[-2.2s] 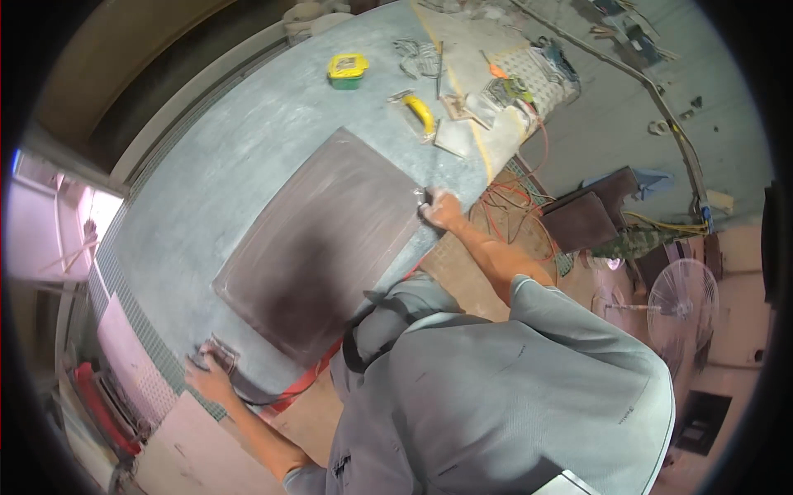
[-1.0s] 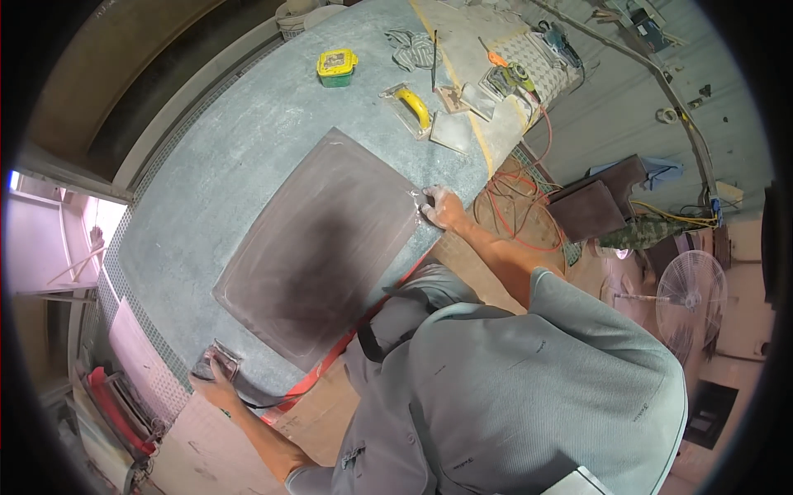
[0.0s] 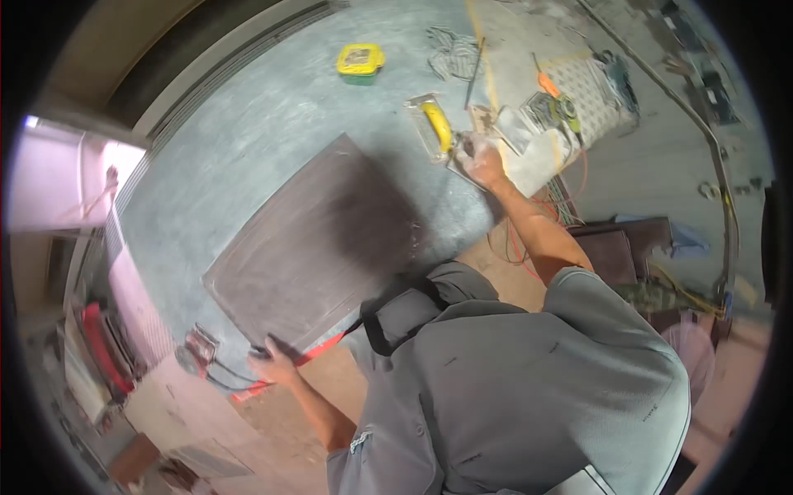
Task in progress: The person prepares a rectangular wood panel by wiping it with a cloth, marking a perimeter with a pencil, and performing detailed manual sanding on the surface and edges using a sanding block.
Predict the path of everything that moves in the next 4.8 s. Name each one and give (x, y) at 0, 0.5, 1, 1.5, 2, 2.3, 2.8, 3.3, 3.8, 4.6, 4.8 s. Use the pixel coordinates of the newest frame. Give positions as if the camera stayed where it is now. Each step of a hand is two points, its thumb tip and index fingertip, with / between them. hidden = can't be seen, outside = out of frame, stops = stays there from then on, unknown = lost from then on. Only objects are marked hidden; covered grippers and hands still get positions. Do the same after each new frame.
yellow-handled sanding block: (434, 126) (377, 127) (303, 201) (301, 181) (223, 277) (368, 163) (239, 279) (307, 259) (356, 267) (297, 317) (393, 246)
left hand: (266, 339)/(249, 351) (275, 323)/(251, 338) (273, 341)/(257, 338) (271, 346)/(257, 340) (269, 334)/(252, 347) (272, 335)/(264, 361) (267, 339)/(266, 358) (285, 352)/(274, 361) stops
right hand: (454, 151)/(462, 136) (379, 122)/(381, 112) (313, 201)/(305, 191) (315, 180)/(310, 172) (216, 279)/(212, 275) (368, 166)/(356, 163) (235, 281)/(230, 280) (318, 251)/(308, 246) (369, 257)/(353, 254) (311, 311)/(304, 305) (409, 242)/(394, 237)

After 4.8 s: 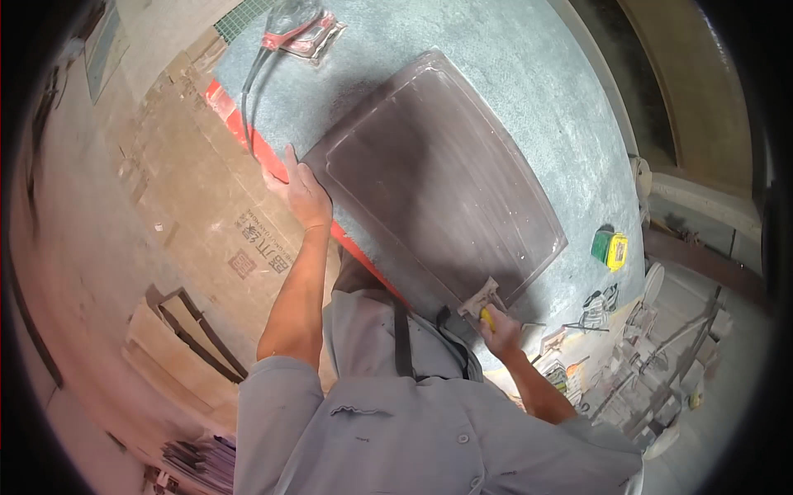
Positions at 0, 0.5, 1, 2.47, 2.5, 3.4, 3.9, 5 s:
yellow-handled sanding block: (487, 316) (394, 193) (373, 124) (429, 89) (435, 98) (546, 212) (521, 221) (507, 290)
left hand: (302, 164)/(289, 145) (303, 147)/(283, 127) (315, 141)/(293, 122) (369, 131)/(330, 98) (363, 132)/(324, 100) (352, 127)/(314, 99) (355, 130)/(316, 101) (318, 136)/(314, 106)
right hand: (473, 313)/(477, 298) (392, 204)/(398, 187) (364, 134)/(373, 129) (431, 88)/(441, 92) (434, 99)/(444, 102) (537, 205)/(540, 208) (513, 217)/(520, 220) (492, 285)/(499, 290)

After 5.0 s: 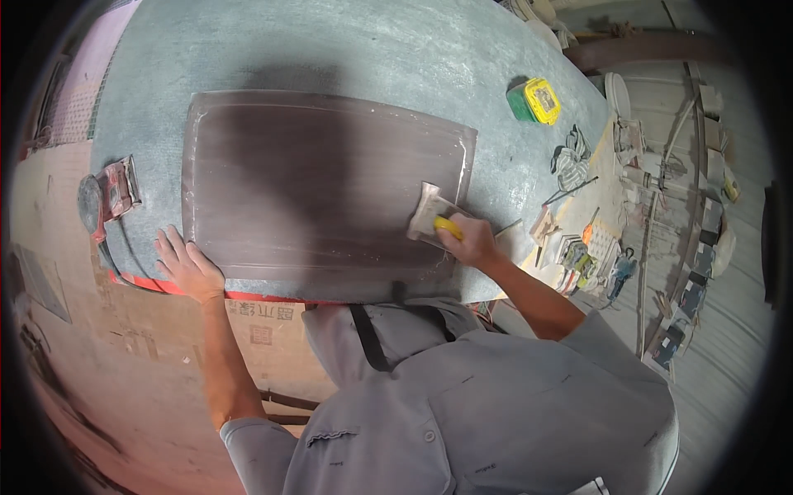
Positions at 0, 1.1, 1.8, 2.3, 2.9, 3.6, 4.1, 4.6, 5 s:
yellow-handled sanding block: (444, 224) (253, 254) (386, 238) (189, 183) (281, 131) (530, 185) (529, 172) stops
square white sanding sponge: hidden (512, 246) (512, 246) (512, 246) (512, 246) (512, 246) (507, 248) (536, 256) (477, 244)
dark brown rectangular wood panel: (328, 196) (328, 196) (328, 196) (328, 196) (328, 196) (328, 196) (313, 179) (322, 176) (323, 179)
left hand: (189, 245)/(169, 227) (173, 252)/(165, 230) (176, 242)/(160, 236) (179, 237)/(161, 234) (187, 233)/(161, 241) (171, 234)/(149, 244) (161, 217)/(146, 229) (162, 215)/(151, 230) (171, 210)/(151, 229)
right hand: (425, 232)/(437, 229) (234, 267)/(250, 255) (380, 248)/(392, 241) (182, 199)/(202, 187) (271, 138)/(289, 134) (528, 166)/(523, 171) (481, 260)/(508, 244) (524, 255)/(519, 247) (460, 264)/(471, 237)

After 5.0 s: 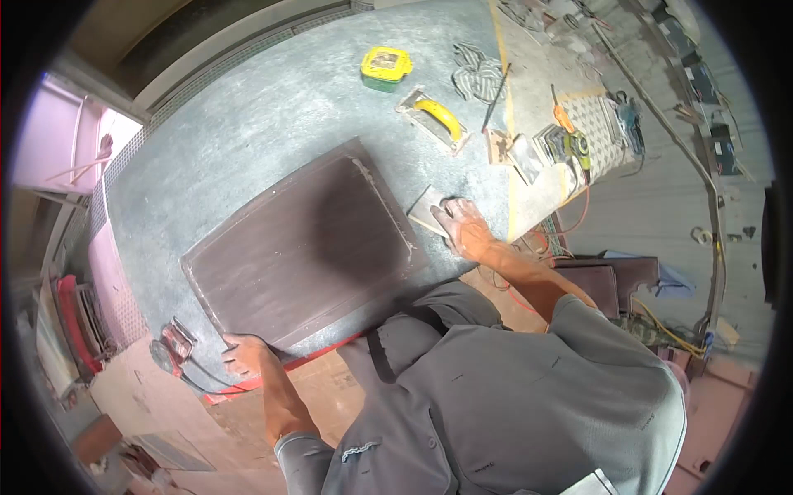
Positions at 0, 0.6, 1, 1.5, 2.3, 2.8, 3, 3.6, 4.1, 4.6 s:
square white sanding sponge: (432, 212) (411, 252) (406, 254) (368, 191) (360, 158) (275, 198) (231, 235) (192, 271) (308, 172) (201, 265)
left hand: (226, 337)/(222, 357) (227, 313)/(215, 332) (231, 305)/(211, 321) (295, 226)/(253, 221) (296, 230)/(254, 226) (292, 229)/(254, 232) (263, 254)/(235, 263) (253, 272)/(220, 285) (248, 275)/(213, 287) (247, 276)/(212, 285)
right hand: (450, 235)/(437, 208) (426, 262)/(412, 233) (411, 264)/(408, 232) (383, 215)/(378, 180) (389, 178)/(357, 163) (305, 207)/(279, 198) (263, 241)/(242, 228) (216, 270)/(197, 262) (339, 190)/(311, 176) (226, 271)/(205, 259)

